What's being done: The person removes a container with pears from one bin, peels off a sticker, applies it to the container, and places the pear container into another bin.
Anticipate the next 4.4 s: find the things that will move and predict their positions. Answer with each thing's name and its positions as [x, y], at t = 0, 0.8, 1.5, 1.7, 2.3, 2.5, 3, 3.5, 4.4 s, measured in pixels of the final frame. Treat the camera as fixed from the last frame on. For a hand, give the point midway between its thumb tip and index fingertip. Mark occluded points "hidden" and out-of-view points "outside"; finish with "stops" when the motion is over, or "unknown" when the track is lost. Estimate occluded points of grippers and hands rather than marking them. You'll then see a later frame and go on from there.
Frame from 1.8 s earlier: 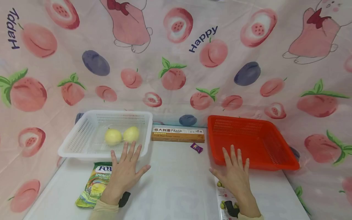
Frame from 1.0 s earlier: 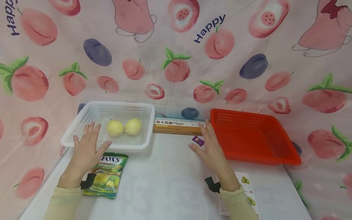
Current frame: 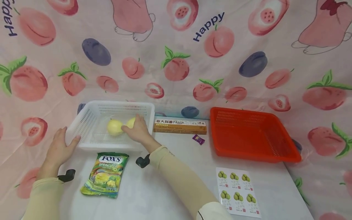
clear plastic container with two pears: [122, 126] [123, 127] [121, 126] [121, 126] [119, 125] [119, 124] [116, 122] [119, 117] [157, 116]
right hand: [132, 119] [136, 122] [140, 124] [139, 124] [137, 122] [136, 121] [136, 118] [143, 113] [184, 113]

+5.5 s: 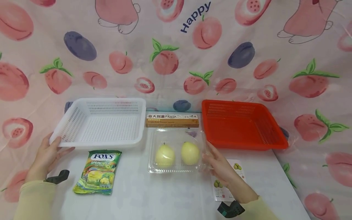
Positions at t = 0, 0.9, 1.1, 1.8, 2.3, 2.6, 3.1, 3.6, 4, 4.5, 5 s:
left hand: [63, 131] [61, 133] [54, 134] [73, 125] [113, 140] [129, 152] [141, 160] [144, 157] [146, 157] [147, 157] [149, 157]
right hand: [205, 147] [201, 152] [201, 151] [215, 153] [223, 155] [221, 158] [220, 162] [217, 165] [217, 165] [220, 163] [221, 163]

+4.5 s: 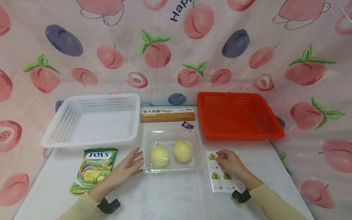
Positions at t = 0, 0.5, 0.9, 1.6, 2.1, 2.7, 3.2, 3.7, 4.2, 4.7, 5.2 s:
pear label sticker: [213, 161] [214, 160] [213, 159] [214, 148] [206, 143] [185, 144] [177, 143] [175, 142] [174, 142] [173, 143] [173, 144]
left hand: [143, 154] [145, 154] [146, 153] [144, 152] [134, 144] [157, 139] [170, 142] [172, 142] [171, 142] [170, 144] [169, 145]
right hand: [217, 156] [218, 156] [218, 154] [218, 143] [210, 138] [189, 138] [181, 138] [180, 137] [179, 137] stops

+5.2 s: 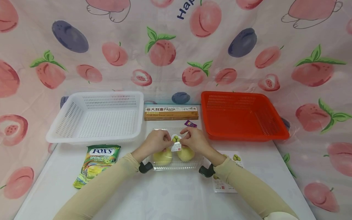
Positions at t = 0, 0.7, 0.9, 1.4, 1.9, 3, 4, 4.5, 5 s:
left hand: [172, 143] [173, 141] [174, 141] [171, 140] [161, 138] [149, 149] [152, 150] [152, 148] [151, 147]
right hand: [181, 138] [180, 138] [180, 139] [182, 138] [197, 131] [280, 113] [283, 127] stops

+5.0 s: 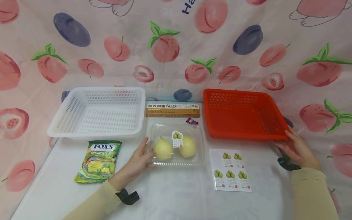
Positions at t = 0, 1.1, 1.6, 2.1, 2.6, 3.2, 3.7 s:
clear plastic container with two pears: [177, 145] [209, 115] [232, 106] [239, 107] [241, 111] [241, 113] hidden
pear label sticker: [177, 139] [211, 107] [232, 96] [241, 97] [242, 106] [243, 108] hidden
left hand: [153, 144] [180, 110] [203, 98] [221, 97] [223, 104] [222, 108] unknown

